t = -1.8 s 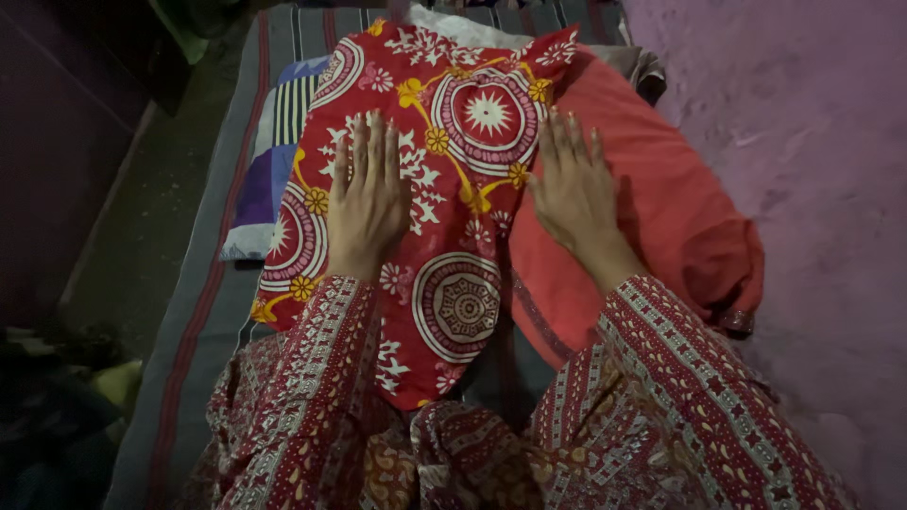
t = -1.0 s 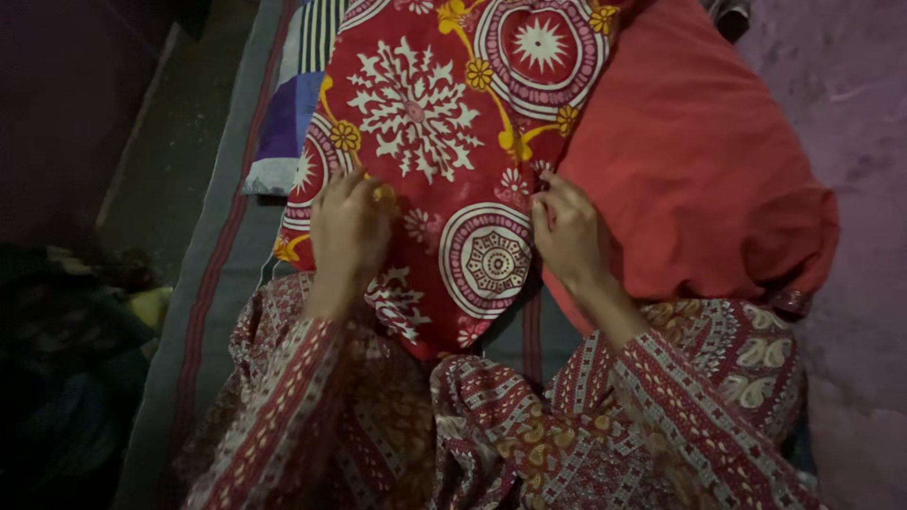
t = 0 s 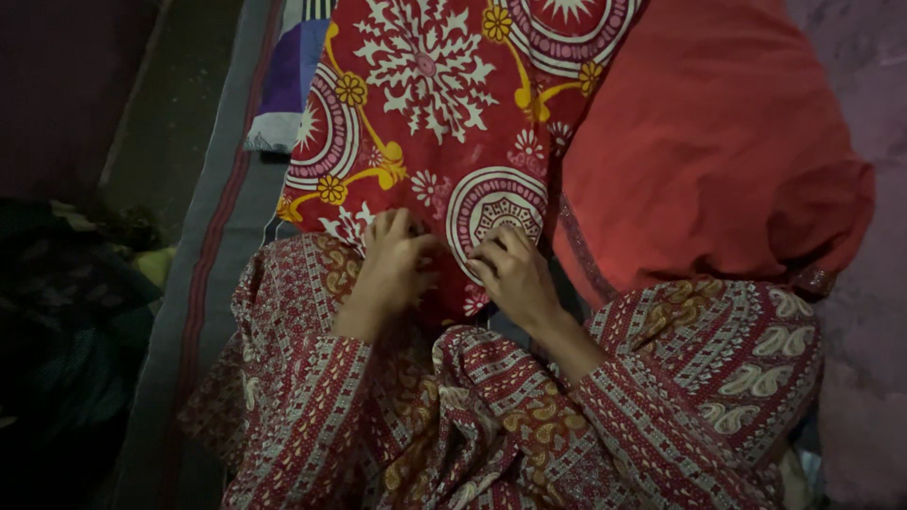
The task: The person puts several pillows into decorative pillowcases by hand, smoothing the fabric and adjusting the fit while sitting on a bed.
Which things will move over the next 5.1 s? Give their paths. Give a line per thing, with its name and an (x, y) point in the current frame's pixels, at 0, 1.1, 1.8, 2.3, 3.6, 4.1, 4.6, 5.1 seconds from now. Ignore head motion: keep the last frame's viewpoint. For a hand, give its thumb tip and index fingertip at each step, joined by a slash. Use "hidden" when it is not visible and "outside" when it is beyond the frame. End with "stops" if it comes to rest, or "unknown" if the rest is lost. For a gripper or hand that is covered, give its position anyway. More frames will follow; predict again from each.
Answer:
red pillowcase with white and yellow patterns: (439, 102) (435, 105) (435, 100) (446, 85) (489, 40) (510, 21) (498, 43) (493, 39)
pink rose-print pillow: hidden hidden hidden (478, 233) (478, 233) (478, 233) (478, 233) (583, 177)
plain coral-red pillow: (709, 142) (709, 142) (709, 142) (709, 142) (709, 142) (709, 142) (706, 130) (716, 124)
left hand: (434, 283)/(440, 252) (427, 256)/(442, 243) (358, 191)/(358, 187) (451, 276)/(433, 219) (482, 157)/(481, 132) (525, 142)/(534, 68) outside outside
right hand: (472, 262)/(477, 255) (455, 283)/(467, 257) (519, 213)/(516, 213) (559, 149)/(556, 157) (650, 192)/(628, 165) (731, 77)/(727, 73) outside (729, 8)/(773, 11)

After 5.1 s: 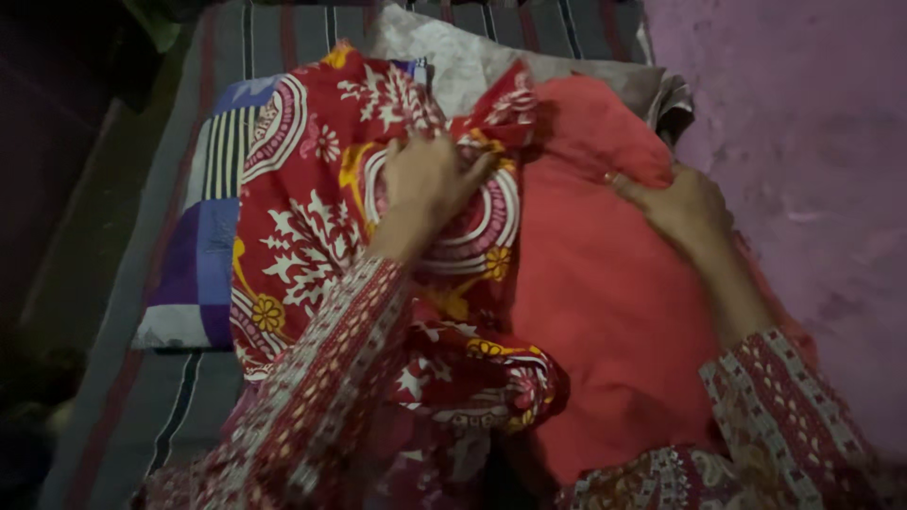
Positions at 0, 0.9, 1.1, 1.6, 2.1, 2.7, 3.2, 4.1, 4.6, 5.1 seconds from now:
red pillowcase with white and yellow patterns: (376, 227) (338, 299) (332, 284) (330, 296) (334, 297) (433, 339) (445, 353) (467, 323) stops
pink rose-print pillow: (425, 453) (358, 467) (352, 457) outside (330, 504) outside outside (287, 478) stops
plain coral-red pillow: (624, 283) (524, 134) (529, 116) (507, 203) stops
blue and purple patchwork pillow: (206, 213) (206, 213) (206, 213) (206, 213) (206, 213) (206, 213) (254, 231) (201, 220) outside (348, 44)
left hand: (495, 160)/(459, 169) (311, 219)/(283, 251) (310, 202)/(282, 241) (332, 209)/(344, 204) (279, 297)/(205, 283) (315, 341)/(328, 290) (248, 294)/(213, 297) (225, 219)/(167, 223) outside outside
right hand: (613, 184)/(659, 180) (511, 73)/(553, 9) (511, 111)/(538, 55) (379, 230)/(403, 170) (367, 265)/(430, 214) (554, 359)/(577, 321) (471, 305)/(508, 256) (354, 232)/(372, 228) (335, 134)/(306, 140) (592, 95)/(582, 104)

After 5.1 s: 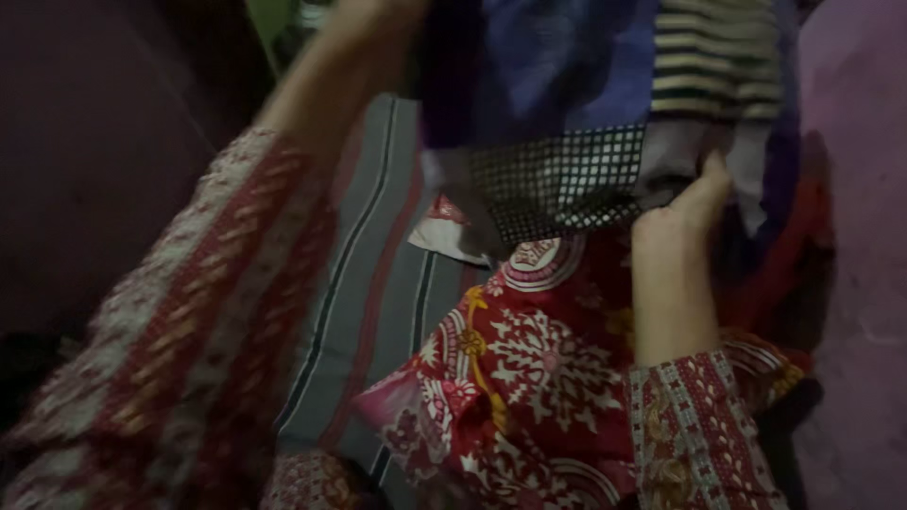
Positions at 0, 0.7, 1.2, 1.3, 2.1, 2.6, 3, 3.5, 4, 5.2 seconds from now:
red pillowcase with white and yellow patterns: (574, 368) (574, 368) (579, 339) (580, 332) (538, 349) (537, 341) (538, 350) (556, 347) (545, 351) (540, 316)
pink rose-print pillow: (418, 432) (418, 432) (446, 419) (451, 426) (381, 323) (377, 308) (375, 313) (391, 325) (385, 310) (408, 312)
blue and purple patchwork pillow: (602, 106) (660, 264) stops
left hand: (476, 1)/outside (440, 265)/(439, 260) (406, 339)/(359, 346) (422, 346)/(393, 349) (389, 285)/(363, 269) (397, 335)/(363, 321) (361, 325)/(383, 329) (409, 353)/(359, 317) (406, 337)/(378, 315) (401, 275)/(390, 274)
right hand: (703, 165)/(689, 171) (619, 260)/(631, 251) (627, 307)/(693, 273) (620, 308)/(689, 283) (638, 361)/(665, 346) (410, 449)/(443, 398) (443, 429)/(454, 431) (552, 405)/(563, 410) (487, 354)/(497, 345) (518, 284)/(518, 248)

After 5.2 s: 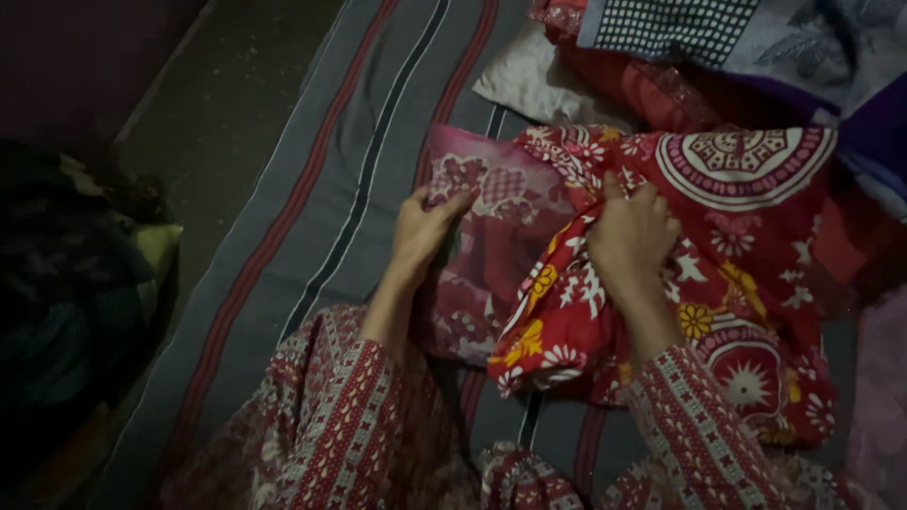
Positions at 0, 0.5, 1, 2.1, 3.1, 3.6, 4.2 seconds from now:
red pillowcase with white and yellow patterns: (680, 276) (685, 270) (703, 264) (687, 294) (701, 290) (707, 284) (708, 281)
pink rose-print pillow: (489, 248) (481, 250) (508, 242) (491, 237) (500, 243) (505, 238) (515, 255)
left hand: (467, 195)/(446, 190) (465, 201)/(456, 179) (425, 190)/(433, 179) (459, 247)/(404, 246) (533, 341)/(552, 291) (519, 338)/(534, 322) (523, 343)/(511, 327)
right hand: (606, 219)/(613, 174) (526, 159)/(522, 134) (615, 158)/(606, 134) (534, 329)/(544, 278) (536, 362)/(578, 327) (558, 368)/(584, 330) (587, 369)/(625, 334)

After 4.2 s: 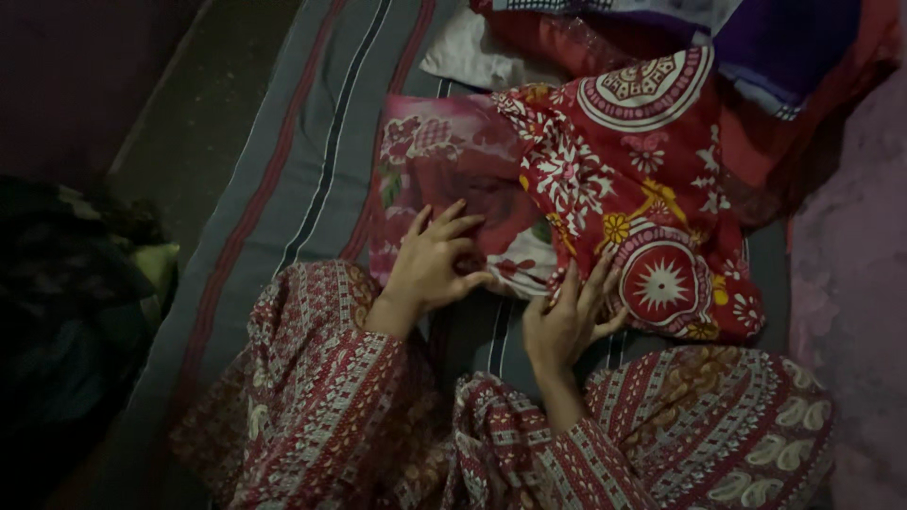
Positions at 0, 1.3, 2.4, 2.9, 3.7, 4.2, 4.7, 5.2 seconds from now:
red pillowcase with white and yellow patterns: (638, 198) (660, 202) (655, 182) (650, 168) (670, 183) (657, 202) (647, 192) (643, 207)
pink rose-print pillow: (465, 195) (482, 215) (489, 209) (486, 206) (495, 201) (474, 201) (470, 186) (463, 177)
left hand: (482, 272)/(470, 260) (471, 150)/(450, 127) (483, 135)/(480, 126) (472, 138)/(466, 135) (462, 132)/(456, 126) (433, 192)/(373, 181) (440, 214)/(372, 162) (489, 256)/(468, 179)
right hand: (545, 293)/(573, 257) (567, 158)/(563, 140) (536, 106)/(537, 93) (527, 84)/(519, 70) (582, 92)/(594, 94) (551, 214)/(556, 176) (551, 280)/(557, 233) (526, 277)/(542, 235)

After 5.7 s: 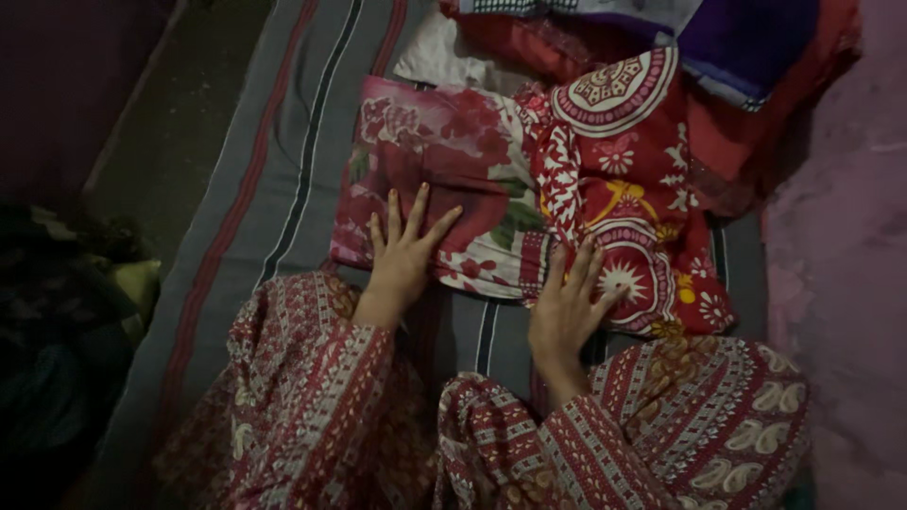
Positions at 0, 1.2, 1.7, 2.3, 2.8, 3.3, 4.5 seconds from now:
red pillowcase with white and yellow patterns: (624, 198) (618, 180) (629, 171) (638, 148) (638, 143) (650, 146) (656, 142)
pink rose-print pillow: (446, 191) (448, 179) (455, 175) (477, 182) (473, 185) (483, 194) (484, 194)
left hand: (420, 255)/(459, 205) (468, 262)/(489, 232) (510, 169)/(516, 145) (485, 181)/(484, 174) (513, 101)/(512, 96) (507, 107)/(482, 124) (497, 139)/(483, 153)
right hand: (556, 288)/(566, 244) (573, 296)/(600, 257) (546, 192)/(554, 163) (635, 177)/(642, 154) (538, 130)/(528, 100) (530, 109)/(532, 103) (532, 114)/(532, 109)

